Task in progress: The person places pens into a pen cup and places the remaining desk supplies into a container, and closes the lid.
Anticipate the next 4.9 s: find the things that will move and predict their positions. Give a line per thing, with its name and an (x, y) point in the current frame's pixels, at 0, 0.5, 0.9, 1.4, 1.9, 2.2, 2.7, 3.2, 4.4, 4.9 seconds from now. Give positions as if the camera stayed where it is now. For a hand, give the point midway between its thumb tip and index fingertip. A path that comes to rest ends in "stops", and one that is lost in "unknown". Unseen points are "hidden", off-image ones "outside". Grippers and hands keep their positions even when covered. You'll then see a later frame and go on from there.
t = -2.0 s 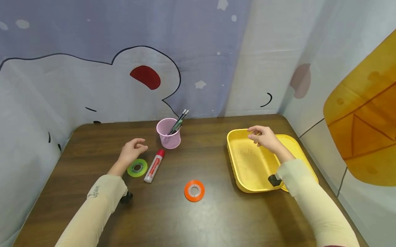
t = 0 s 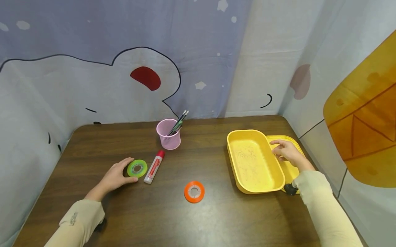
green tape roll: (137, 169) (137, 169) (138, 169) (139, 168) (134, 166) (141, 161) (163, 158) (186, 159) (230, 162) (244, 162)
left hand: (135, 168) (136, 169) (136, 168) (137, 168) (132, 167) (139, 162) (161, 159) (184, 160) (226, 161) (239, 161)

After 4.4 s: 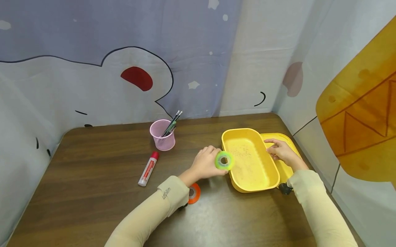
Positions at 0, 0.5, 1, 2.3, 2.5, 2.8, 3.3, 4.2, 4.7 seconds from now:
green tape roll: (225, 161) (239, 161) (244, 164) (241, 171) stops
orange tape roll: (193, 193) (193, 193) (193, 193) (193, 193) (193, 193) (193, 193) (193, 193) (193, 193) (185, 192)
left hand: (222, 161) (234, 160) (239, 163) (238, 163) (237, 162) (234, 160) (217, 164) (193, 187) (188, 191)

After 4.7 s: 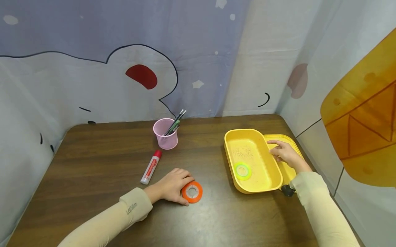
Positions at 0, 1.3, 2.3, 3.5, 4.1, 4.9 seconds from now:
orange tape roll: (192, 192) (211, 164) (237, 153) stops
left hand: (190, 191) (206, 163) (231, 154) (233, 152) (233, 152) (223, 146)

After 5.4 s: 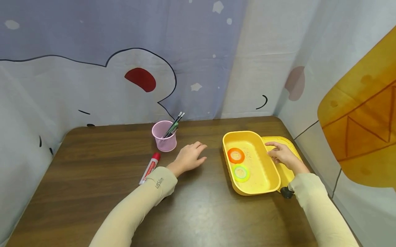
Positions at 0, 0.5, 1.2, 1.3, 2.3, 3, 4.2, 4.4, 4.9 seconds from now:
glue bottle with red cap: (150, 169) (150, 169) (150, 169) (150, 169) (149, 171) (166, 163) (205, 153) (213, 152) (233, 154)
left hand: (204, 151) (186, 152) (159, 155) (156, 157) (152, 165) (166, 159) (205, 151) (213, 150) (231, 151)

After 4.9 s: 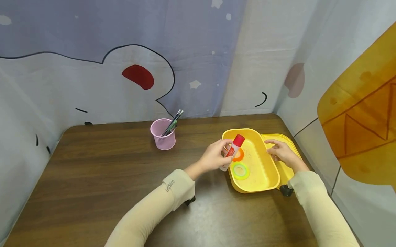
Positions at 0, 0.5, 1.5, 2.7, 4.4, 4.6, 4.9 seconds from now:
glue bottle with red cap: (232, 152) (250, 161) (252, 172) (254, 183) stops
left hand: (230, 149) (248, 160) (248, 173) (249, 173) (225, 153) stops
right hand: (263, 146) (262, 146) (262, 146) (262, 146) (292, 153) (297, 153) (297, 156)

